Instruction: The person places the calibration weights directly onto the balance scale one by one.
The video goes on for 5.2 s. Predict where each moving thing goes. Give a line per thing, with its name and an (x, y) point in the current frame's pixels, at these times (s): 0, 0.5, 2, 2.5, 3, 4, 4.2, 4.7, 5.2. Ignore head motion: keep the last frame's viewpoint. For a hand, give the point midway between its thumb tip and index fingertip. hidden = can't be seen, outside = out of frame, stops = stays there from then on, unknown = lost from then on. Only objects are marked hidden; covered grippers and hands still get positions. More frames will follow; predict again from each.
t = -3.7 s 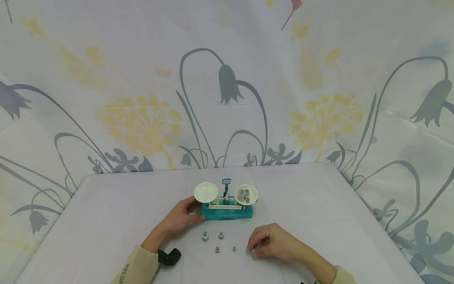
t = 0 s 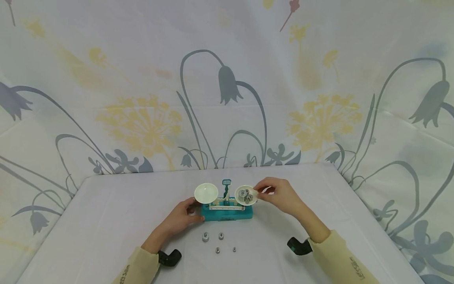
left hand: (207, 208) (207, 208) (206, 208) (201, 205) (195, 210) (206, 231) (208, 233) (211, 235) (211, 237)
right hand: (257, 192) (262, 194) (252, 205) stops

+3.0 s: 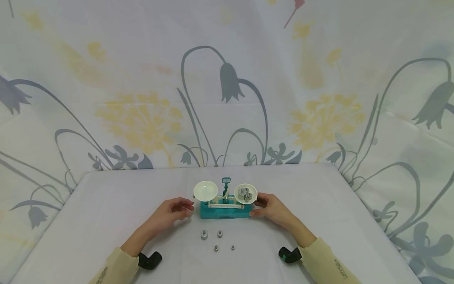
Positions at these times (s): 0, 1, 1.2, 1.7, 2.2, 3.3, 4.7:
large silver calibration weight: (204, 234) (204, 234) (204, 234) (204, 234) (204, 234) (204, 233) (200, 225)
left hand: (194, 207) (205, 229) (207, 231) (209, 233) (210, 235) (210, 233) (205, 225)

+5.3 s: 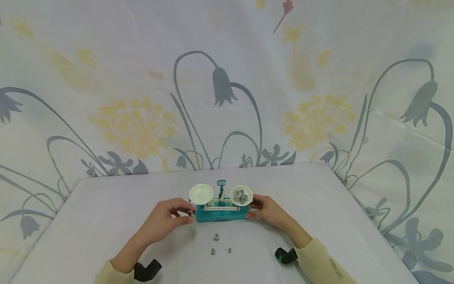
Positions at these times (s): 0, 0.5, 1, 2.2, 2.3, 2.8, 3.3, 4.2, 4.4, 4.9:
large silver calibration weight: (192, 214) (192, 198) (194, 189) (203, 189) (204, 189) stops
left hand: (197, 213) (198, 199) (200, 189) (207, 189) (207, 190) (209, 190) (208, 190) (205, 195) (206, 200) (210, 213)

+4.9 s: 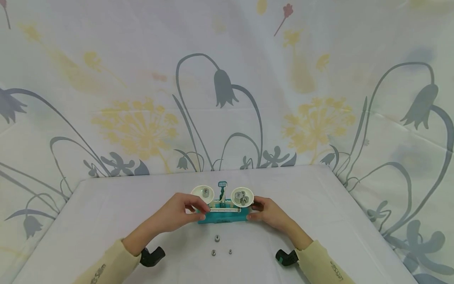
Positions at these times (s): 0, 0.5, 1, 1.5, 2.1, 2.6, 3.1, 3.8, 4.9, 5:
medium silver calibration weight: (217, 238) (217, 238) (217, 238) (218, 237) (215, 238) (216, 239) (215, 239) (214, 238) (212, 229) (211, 228)
left hand: (210, 214) (215, 227) (222, 234) (223, 238) (219, 240) (220, 241) (219, 239) (218, 237) (215, 229) (215, 228)

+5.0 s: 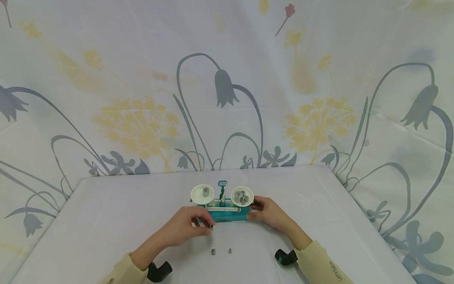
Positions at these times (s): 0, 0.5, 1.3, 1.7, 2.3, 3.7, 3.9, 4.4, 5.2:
medium silver calibration weight: (211, 227) (206, 214) (201, 191) (201, 187) (203, 189) (201, 193) stops
left hand: (215, 228) (211, 214) (205, 191) (204, 188) (205, 189) (203, 192) (202, 192) (201, 203) (212, 232)

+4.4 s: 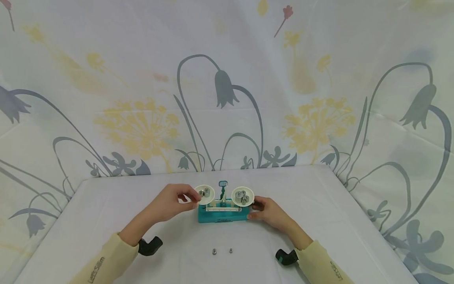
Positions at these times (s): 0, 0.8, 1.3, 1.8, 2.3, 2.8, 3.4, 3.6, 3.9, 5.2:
small silver calibration weight: (214, 252) (214, 252) (214, 252) (214, 252) (214, 250) (214, 249) (214, 245) (214, 241) (211, 235) (198, 204)
left hand: (201, 202) (213, 232) (219, 244) (219, 248) (219, 250) (219, 251) (219, 245) (218, 242) (216, 235) (201, 205)

